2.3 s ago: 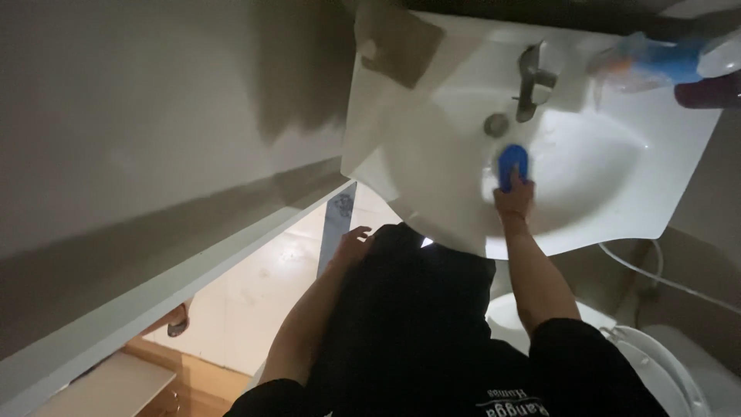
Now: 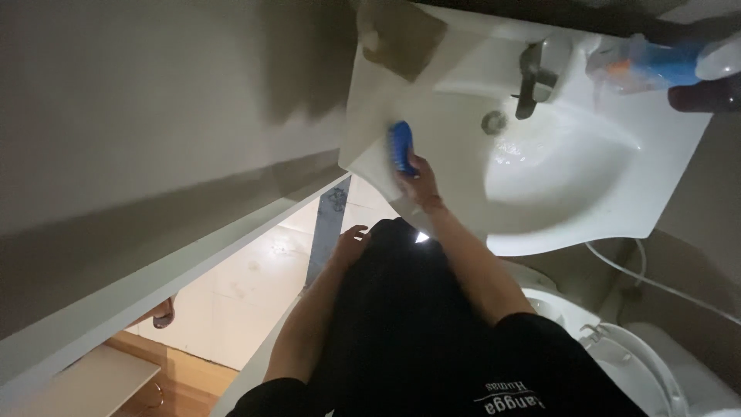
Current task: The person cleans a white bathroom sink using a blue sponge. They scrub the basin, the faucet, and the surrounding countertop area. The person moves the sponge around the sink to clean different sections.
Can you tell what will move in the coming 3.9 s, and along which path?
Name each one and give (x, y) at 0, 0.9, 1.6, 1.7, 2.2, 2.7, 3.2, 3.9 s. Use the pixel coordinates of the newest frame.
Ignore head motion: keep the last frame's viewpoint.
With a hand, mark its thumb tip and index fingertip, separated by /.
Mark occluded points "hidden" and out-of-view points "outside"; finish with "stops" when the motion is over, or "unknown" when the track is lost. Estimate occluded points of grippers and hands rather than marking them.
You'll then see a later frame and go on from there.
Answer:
blue oval scrubbing sponge: (402, 147) (422, 187) (501, 215) (539, 206) (523, 220) (530, 230) (616, 220) (579, 226)
left hand: (369, 235)/(366, 229) (375, 235)/(371, 230) (428, 227)/(429, 215) (432, 233)/(433, 218) (433, 235)/(426, 213) (440, 234)/(425, 214) (451, 234)/(437, 215) (451, 237)/(436, 220)
right hand: (397, 171)/(408, 151) (429, 212)/(425, 184) (513, 227)/(515, 225) (544, 225)/(546, 214) (525, 236)/(523, 227) (535, 247)/(539, 225) (618, 233)/(628, 223) (583, 246)/(586, 229)

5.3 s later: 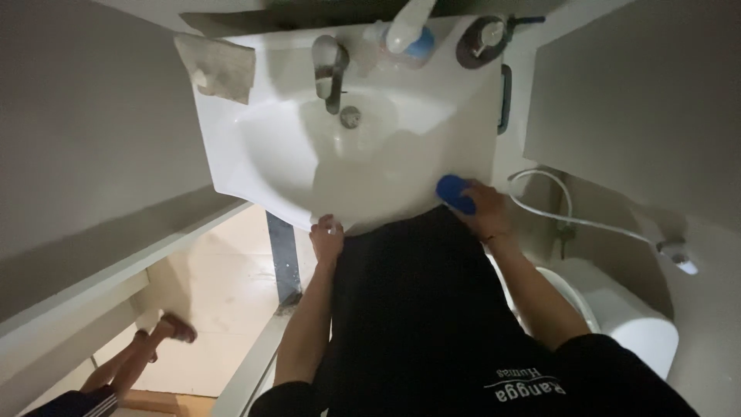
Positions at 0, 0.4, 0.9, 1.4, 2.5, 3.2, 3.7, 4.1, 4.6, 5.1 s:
blue oval scrubbing sponge: (456, 195) (481, 111) (446, 152) (403, 194) (434, 155) (333, 217) (255, 187) (279, 199) (209, 176) (232, 178)
left hand: (338, 226)/(332, 219) (341, 227)/(334, 220) (340, 226)/(334, 219) (340, 227)/(333, 220) (346, 229)/(346, 220) (339, 232)/(333, 210) (260, 199)/(256, 191) (282, 209)/(276, 192) (231, 183)/(211, 177) (246, 192)/(233, 182)
right hand: (449, 205)/(461, 193) (467, 126)/(486, 114) (446, 169)/(452, 156) (410, 205)/(410, 187) (434, 168)/(439, 159) (345, 230)/(352, 219) (363, 227)/(371, 219) (360, 224)/(367, 217) stops

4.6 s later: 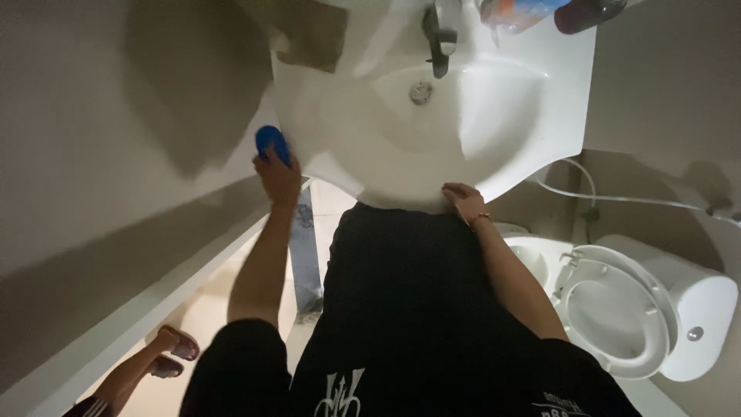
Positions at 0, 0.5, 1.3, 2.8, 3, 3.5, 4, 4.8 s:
blue oval scrubbing sponge: (272, 147) (299, 148) (346, 176) (423, 182) (449, 181) (418, 187) (389, 191) (493, 167)
left hand: (296, 154)/(274, 148) (315, 163)/(300, 153) (367, 188)/(347, 173) (429, 194)/(420, 181) (458, 197)/(449, 178) (433, 200)/(419, 187) (400, 206)/(392, 191) (506, 190)/(482, 160)
right hand: (442, 191)/(444, 186) (443, 190)/(445, 184) (455, 194)/(449, 186) (483, 189)/(477, 178) (480, 183)/(478, 174) (481, 178)/(479, 168) (491, 170)/(488, 166) (504, 177)/(501, 159)

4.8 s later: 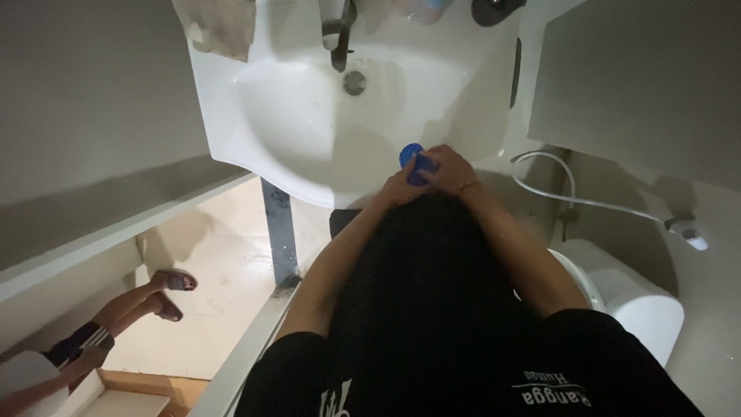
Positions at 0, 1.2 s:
blue oval scrubbing sponge: (416, 163) (367, 180)
left hand: (429, 187)/(414, 156) (365, 213)/(363, 192)
right hand: (418, 173)/(420, 155) (370, 191)/(373, 174)

